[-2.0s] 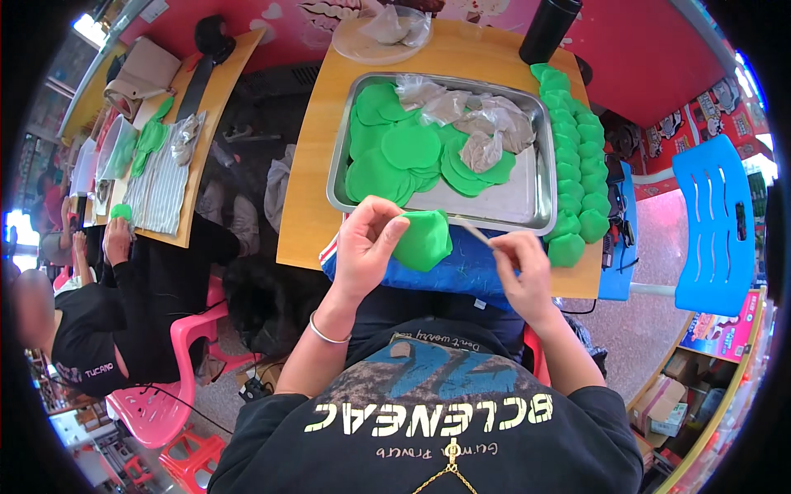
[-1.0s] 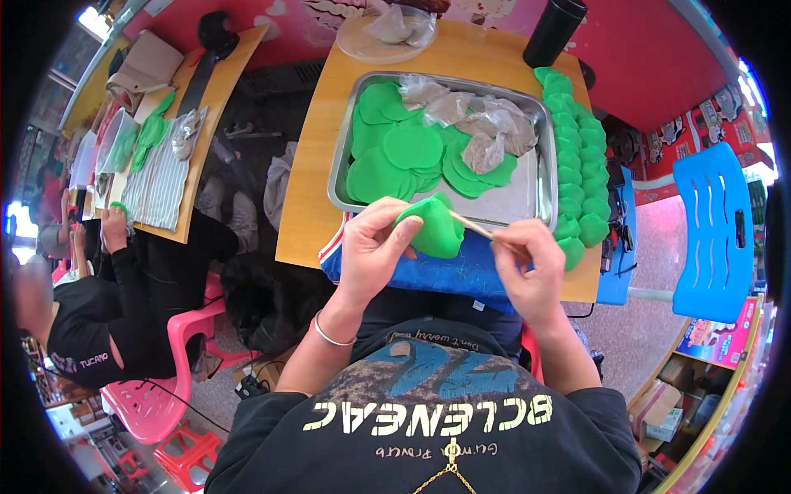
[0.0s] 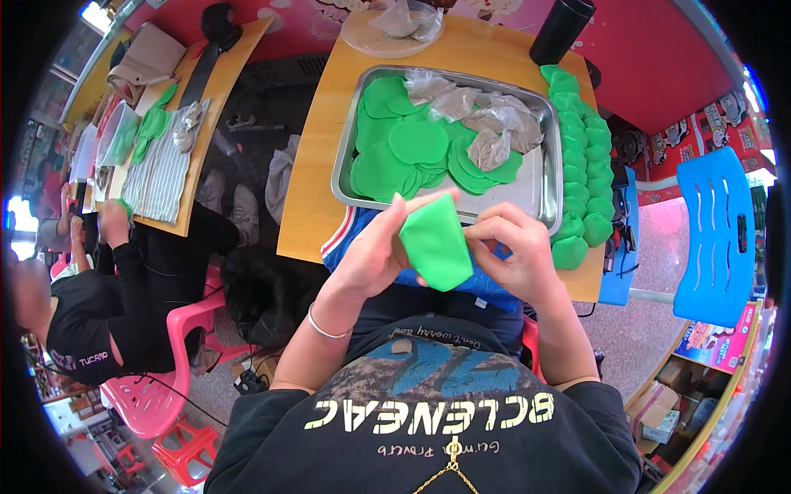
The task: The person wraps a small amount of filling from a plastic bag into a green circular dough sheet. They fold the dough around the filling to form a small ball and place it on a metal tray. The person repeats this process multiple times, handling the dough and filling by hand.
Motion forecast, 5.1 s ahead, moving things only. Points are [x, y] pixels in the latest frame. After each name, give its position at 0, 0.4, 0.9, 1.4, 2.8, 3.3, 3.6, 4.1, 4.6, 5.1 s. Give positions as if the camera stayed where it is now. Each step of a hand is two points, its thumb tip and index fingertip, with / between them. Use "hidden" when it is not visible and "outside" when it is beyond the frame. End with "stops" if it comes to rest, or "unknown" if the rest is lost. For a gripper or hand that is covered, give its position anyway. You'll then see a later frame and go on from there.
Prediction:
green fabric pouch: [435, 242] [457, 241] [468, 238] [466, 248] [490, 250] [536, 259] [540, 259] [504, 257] [490, 237] [462, 209]
thin wooden stick: [468, 226] hidden hidden hidden hidden hidden hidden hidden [528, 263] [482, 257]
left hand: [413, 202]/[449, 195] [437, 238]/[454, 227] [445, 240]/[452, 228] [447, 237]/[451, 234] [484, 240]/[491, 226] [542, 247]/[550, 232] [545, 247]/[547, 242] [505, 242]/[509, 226] [456, 203]/[467, 205] [429, 185]/[433, 175]
right hand: [477, 242]/[470, 233] [472, 249]/[470, 240] [480, 249]/[478, 234] [473, 261]/[464, 234] [509, 269]/[508, 252] [536, 273]/[536, 255] [542, 275]/[540, 253] [521, 267]/[519, 248] [520, 269]/[516, 244] [488, 261]/[473, 244]

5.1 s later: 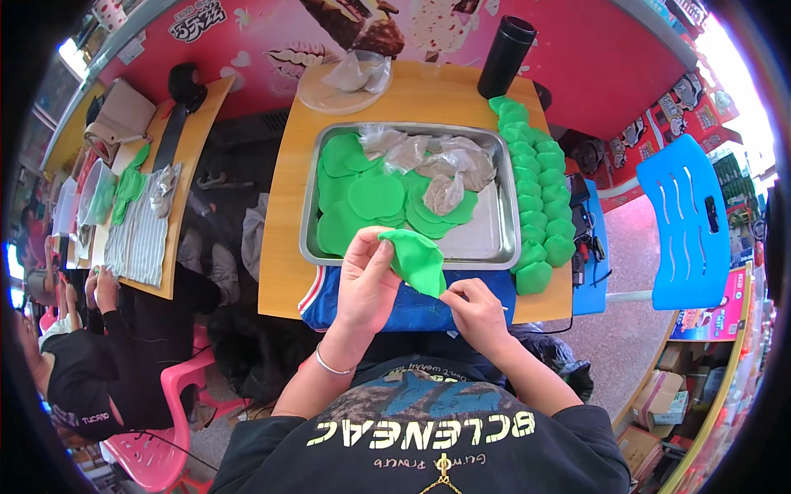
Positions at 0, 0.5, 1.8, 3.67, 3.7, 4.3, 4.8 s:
green fabric pouch: [417, 261] [414, 262] [380, 250] [405, 311] [403, 309] [414, 315] [415, 320]
thin wooden stick: [445, 298] [457, 270] [432, 293] [441, 298] stops
small plastic bag of filling: [444, 193] [444, 193] [444, 193] [490, 267] [478, 286] [457, 269] [456, 271]
left hand: [384, 243]/[386, 233] [384, 253]/[378, 249] [364, 243]/[364, 239] [416, 253]/[426, 242] [408, 250]/[419, 235] [453, 292]/[449, 275] [439, 264]/[444, 260]
right hand: [454, 300]/[437, 286] [478, 284]/[470, 266] [445, 293]/[438, 281] [479, 232]/[479, 215] [477, 237]/[477, 219] [455, 260]/[447, 243] [462, 275]/[477, 257]

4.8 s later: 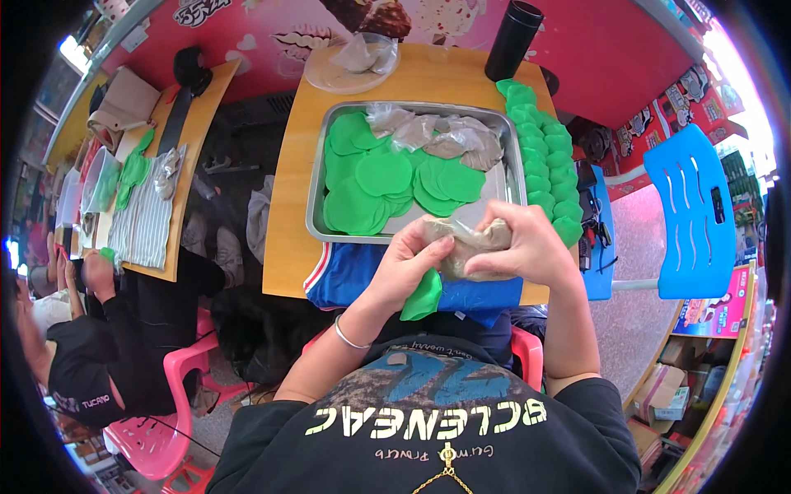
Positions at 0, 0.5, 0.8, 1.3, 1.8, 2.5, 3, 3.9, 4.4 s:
green fabric pouch: [423, 296] [423, 250] [425, 239] [432, 244] [431, 250] [438, 250] [440, 249] [445, 243] [426, 236]
small plastic bag of filling: [465, 246] [490, 222] [491, 226] [476, 228] [466, 246] [474, 250] [476, 241] [474, 237] [457, 250]
left hand: [448, 239]/[453, 235] [411, 220]/[416, 216] [409, 216]/[417, 218] [423, 229]/[429, 227] [431, 234]/[432, 238] [439, 239]/[441, 239] [439, 230]/[442, 233] [453, 238]/[453, 228] [435, 231]/[428, 209]
right hand: [471, 250]/[486, 232] [493, 236]/[476, 227] [476, 244]/[477, 227] [461, 245]/[461, 230] [457, 259]/[455, 247] [456, 246]/[457, 241] [462, 252]/[468, 226] [455, 242]/[462, 230] [455, 260]/[459, 230]

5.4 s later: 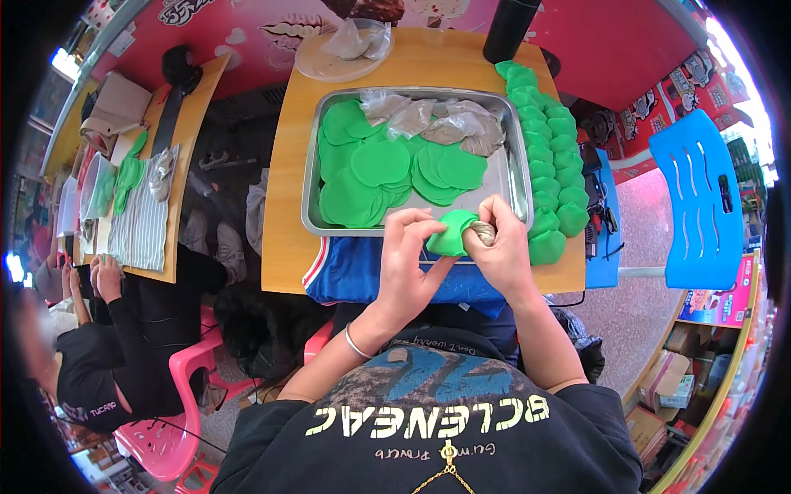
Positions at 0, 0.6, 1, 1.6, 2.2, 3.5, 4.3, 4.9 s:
green fabric pouch: [451, 233] [436, 238] [434, 246] [433, 250] [436, 247] [441, 247] [430, 245] [432, 250]
small plastic bag of filling: [482, 232] [458, 242] [451, 244] hidden hidden hidden hidden hidden
left hand: [453, 253]/[439, 221] [420, 214]/[428, 208] [430, 217]/[435, 224] [425, 222]/[431, 234] [425, 232]/[437, 216] [450, 254]/[450, 227] [452, 258]/[436, 215] [443, 255]/[445, 230]
right hand: [464, 227]/[485, 221] [456, 249]/[476, 230] [451, 255]/[464, 245] [454, 265]/[453, 255] [446, 272]/[459, 249] [460, 256]/[469, 248] [459, 258]/[466, 242] [449, 247]/[469, 241]

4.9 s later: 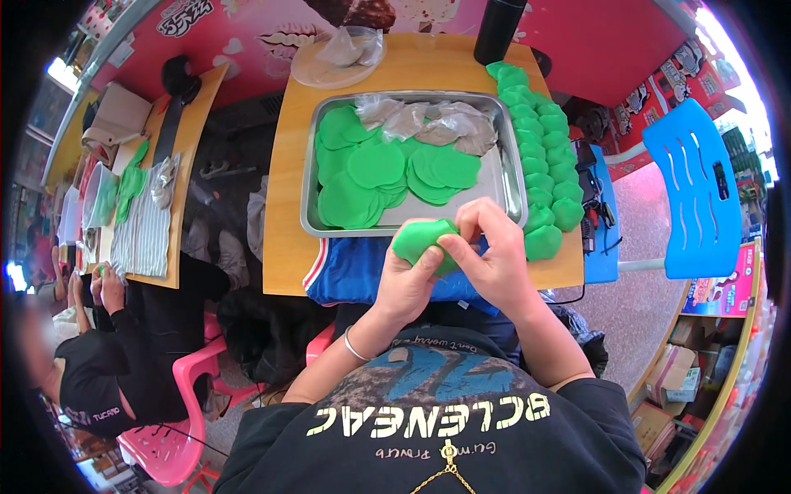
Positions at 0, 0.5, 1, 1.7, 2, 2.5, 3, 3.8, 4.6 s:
green fabric pouch: [425, 242] [516, 271] [489, 247] [572, 232] stops
left hand: [437, 249]/[440, 226] [377, 212]/[443, 197] [468, 251]/[471, 226] outside outside outside outside [549, 300]/[574, 253] [362, 289]/[360, 293]
right hand: [443, 241]/[463, 235] [516, 219]/[514, 231] [480, 237]/[490, 230] [572, 228]/[578, 222] [576, 230]/[588, 210] [566, 218]/[575, 191] [517, 242]/[517, 218] [411, 100]/[414, 97] [429, 147]/[428, 136]

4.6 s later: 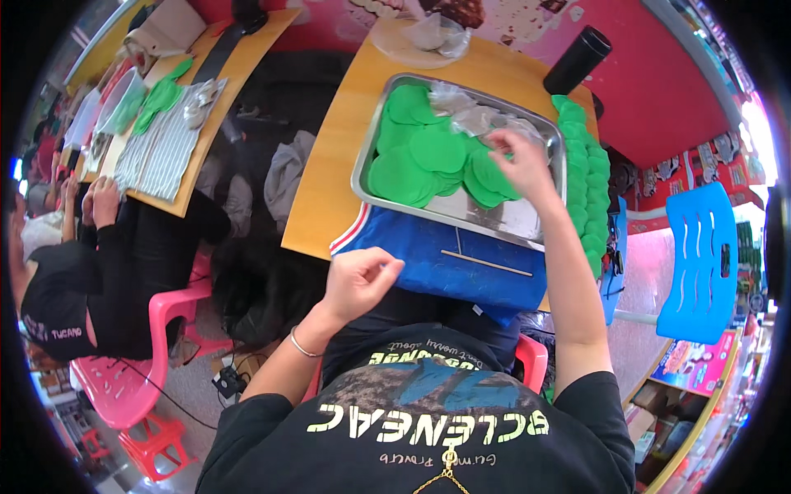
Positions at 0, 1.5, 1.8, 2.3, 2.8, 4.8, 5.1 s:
flat green round piece: hidden [453, 180] [480, 174] [480, 174] [480, 174] [454, 166] [455, 166]
left hand: [398, 266]/[394, 270] [440, 180]/[427, 181] [547, 236]/[554, 200] [656, 474]/[655, 459] outside unknown
right hand: [492, 150]/[493, 141] [533, 182]/[544, 157] unknown

